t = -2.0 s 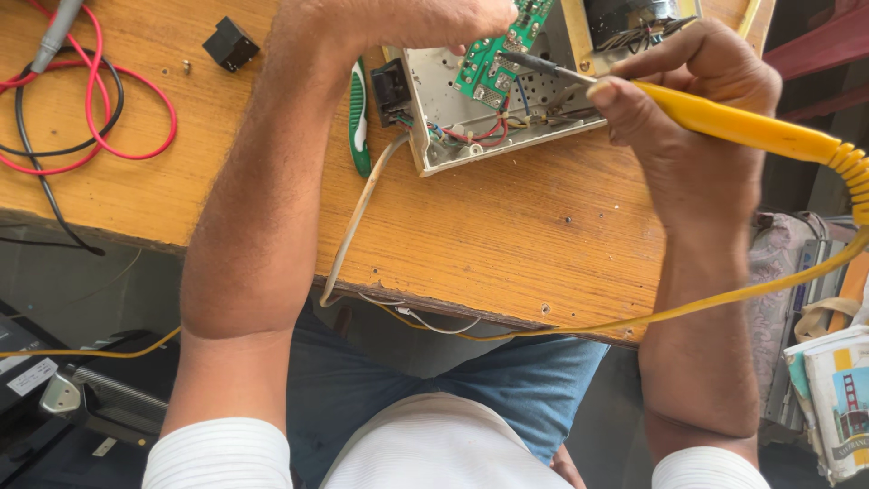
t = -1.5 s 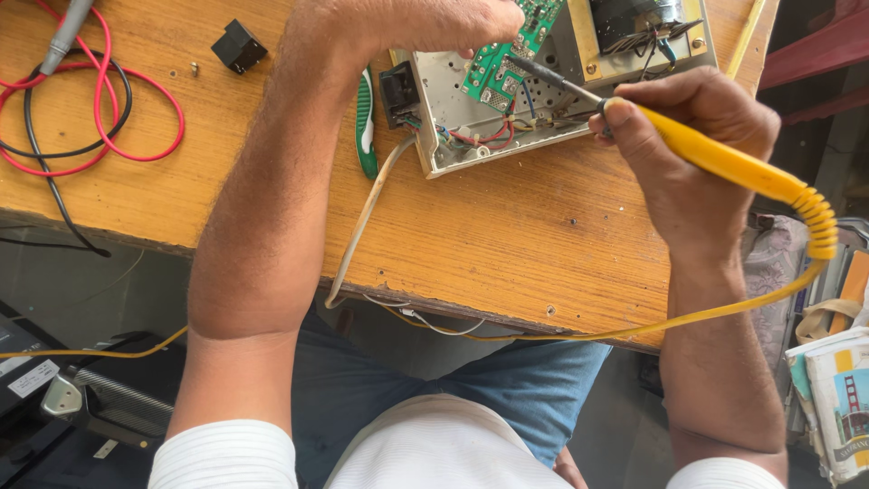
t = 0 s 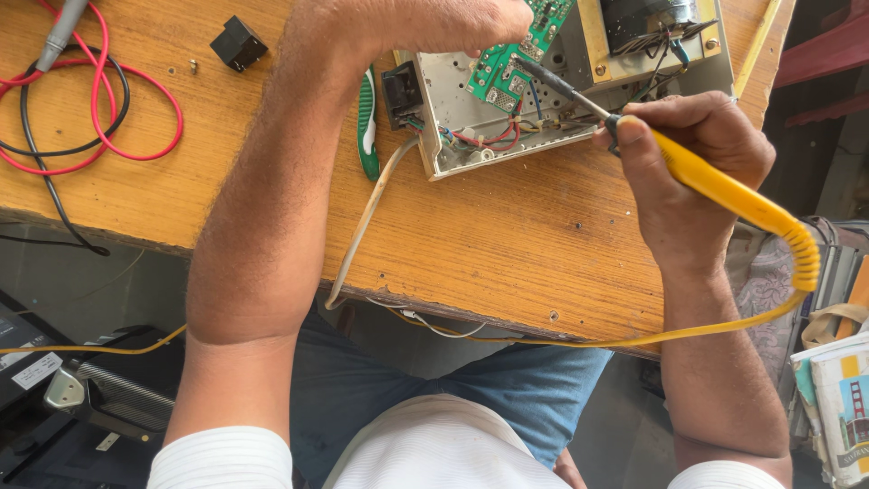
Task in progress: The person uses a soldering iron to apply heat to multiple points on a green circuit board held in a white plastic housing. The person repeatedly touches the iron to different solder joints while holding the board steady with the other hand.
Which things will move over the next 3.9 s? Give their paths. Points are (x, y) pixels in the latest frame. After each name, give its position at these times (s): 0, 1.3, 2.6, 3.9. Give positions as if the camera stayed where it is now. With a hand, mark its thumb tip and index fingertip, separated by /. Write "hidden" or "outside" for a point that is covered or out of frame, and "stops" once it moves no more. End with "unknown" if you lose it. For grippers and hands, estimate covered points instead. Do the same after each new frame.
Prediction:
yellow soldering iron: (675, 159) (669, 165) (658, 172) (658, 172)
left hand: (508, 18)/(482, 36) (513, 23)/(487, 37) outside/(504, 20) outside/(505, 15)
right hand: (628, 116)/(642, 115) (623, 123)/(640, 124) (610, 133)/(627, 130) (605, 136)/(624, 129)

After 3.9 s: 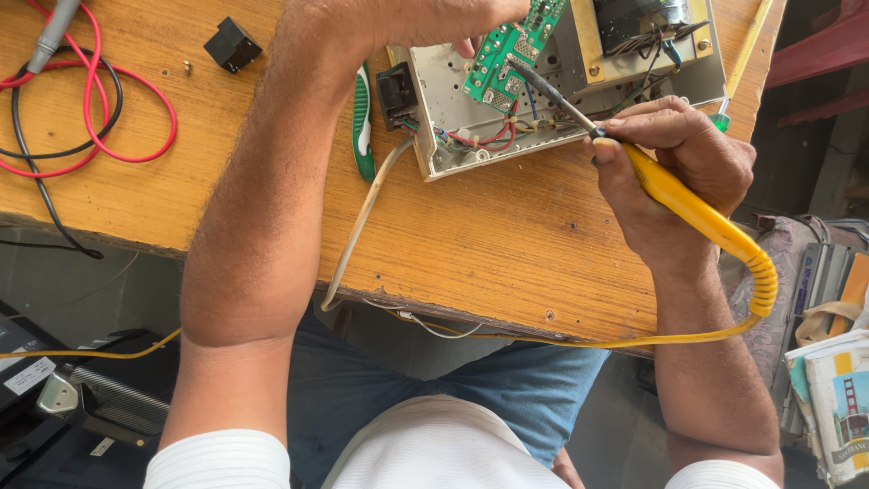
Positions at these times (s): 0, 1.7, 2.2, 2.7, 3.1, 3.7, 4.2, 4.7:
yellow soldering iron: (652, 174) (646, 171) (657, 173) (641, 169) (635, 167) (610, 178) (621, 172) (629, 168)
right hand: (599, 138)/(617, 131) (595, 128)/(617, 126) (610, 133)/(636, 123) (596, 127)/(618, 121) (592, 126)/(614, 126) (571, 133)/(593, 127) (584, 129)/(604, 123) (589, 128)/(607, 128)

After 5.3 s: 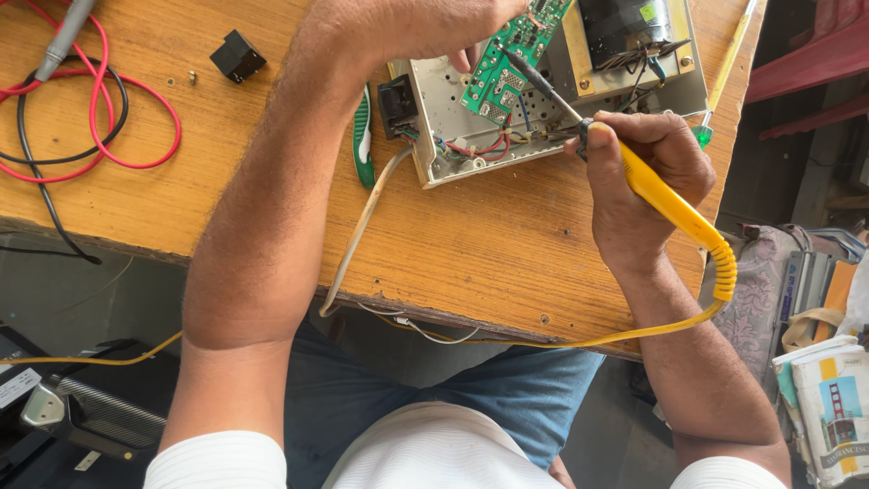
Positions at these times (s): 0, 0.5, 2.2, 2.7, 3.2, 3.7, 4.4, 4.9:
yellow soldering iron: (635, 173) (620, 176) (634, 177) (687, 190) (651, 197) (655, 195) (661, 105) (595, 125)
green circuit board: (512, 56) (510, 56) hidden (542, 61) stops
short copper desoldering braid: (532, 19) (533, 22) hidden hidden (347, 65) (329, 62) (307, 59) (307, 59)
right hand: (595, 130)/(604, 134) (581, 132)/(592, 135) (589, 130)/(602, 128) (649, 134)/(659, 131) (606, 154)/(628, 149) (603, 155)/(634, 142) (646, 30)/(656, 8) (582, 71)/(609, 20)

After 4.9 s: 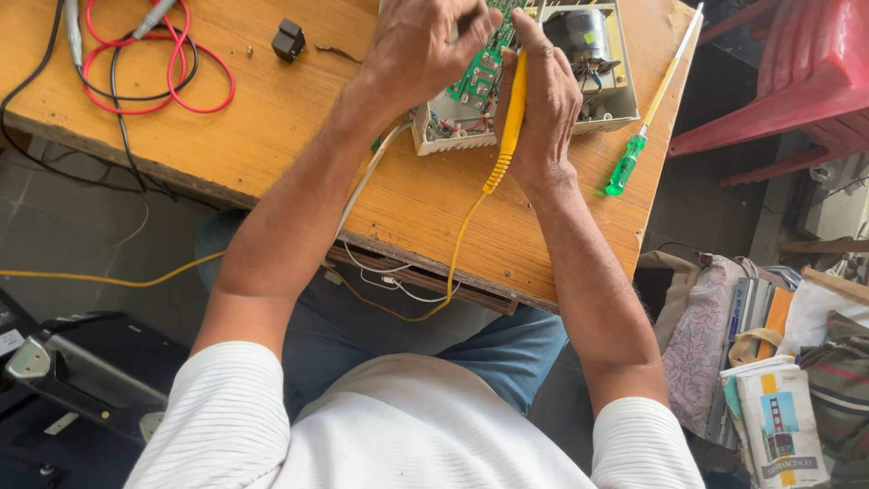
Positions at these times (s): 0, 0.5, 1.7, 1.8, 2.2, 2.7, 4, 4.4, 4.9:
yellow soldering iron: (519, 84) (514, 79) (421, 75) (416, 75) (407, 73) (415, 78) (511, 2) (623, 24) (620, 81)
green circuit board: (489, 52) (489, 52) (482, 32) (480, 31) (474, 23) (479, 16) outside (481, 41) (485, 60)
left hand: (497, 17)/(473, 32) (524, 119)/(500, 74) unknown
right hand: (512, 51)/(521, 16) (499, 62)/(545, 1) (453, 89)/outside (452, 91)/outside (442, 86)/outside (472, 82)/(521, 7) (464, 46)/outside (634, 36)/(643, 14) (657, 63)/(628, 71)

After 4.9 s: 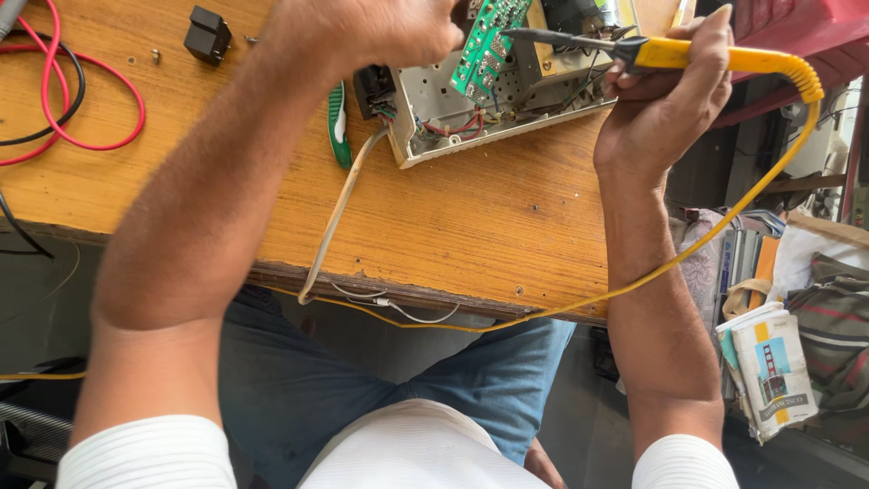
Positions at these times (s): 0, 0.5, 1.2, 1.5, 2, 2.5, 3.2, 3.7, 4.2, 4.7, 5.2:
yellow soldering iron: (672, 54) (640, 58) (632, 55) (618, 74) (596, 90) (585, 105) (593, 102) (607, 98) (614, 101) (624, 96) (629, 90)
green circuit board: (490, 38) (485, 22) (485, 21) (482, 24) (478, 23) (477, 23) (487, 19) (495, 16) (498, 19) (504, 21) (504, 15)
left hand: (442, 34)/(441, 27) (463, 28)/(467, 1) (453, 33)/outside (449, 26)/outside (430, 30)/outside (433, 25)/outside (455, 27)/outside (467, 30)/outside (457, 29)/outside (466, 33)/outside (480, 26)/outside
right hand: (730, 28)/(682, 40) (687, 27)/(650, 52) (683, 28)/(647, 56) (653, 31)/(642, 67) (608, 59)/(626, 77) (594, 79)/(610, 91) (608, 80)/(617, 87) (623, 76)/(628, 87) (630, 76)/(635, 90) (642, 71)/(643, 87) (647, 65)/(647, 77)

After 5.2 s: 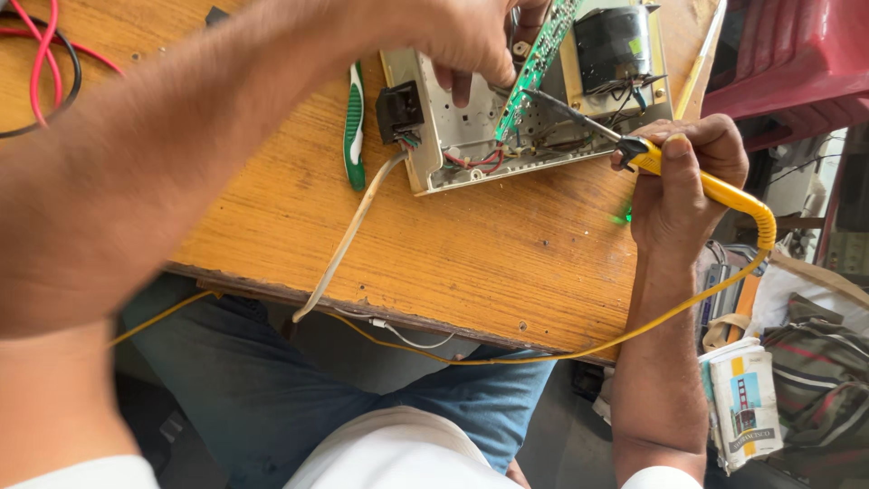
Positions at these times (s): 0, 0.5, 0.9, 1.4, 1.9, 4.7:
yellow soldering iron: (654, 159) (655, 161) (654, 161) (657, 164) (655, 160) (671, 267)
left hand: (510, 77)/(519, 44) (502, 88)/(517, 66) (505, 91)/(520, 75) (505, 93)/(523, 81) (505, 85)/(511, 79) unknown
right hand: (677, 139)/(674, 148) (674, 143)/(674, 151) (673, 146)/(674, 150) (675, 148)/(677, 151) (676, 141)/(674, 149) (688, 282)/(680, 249)

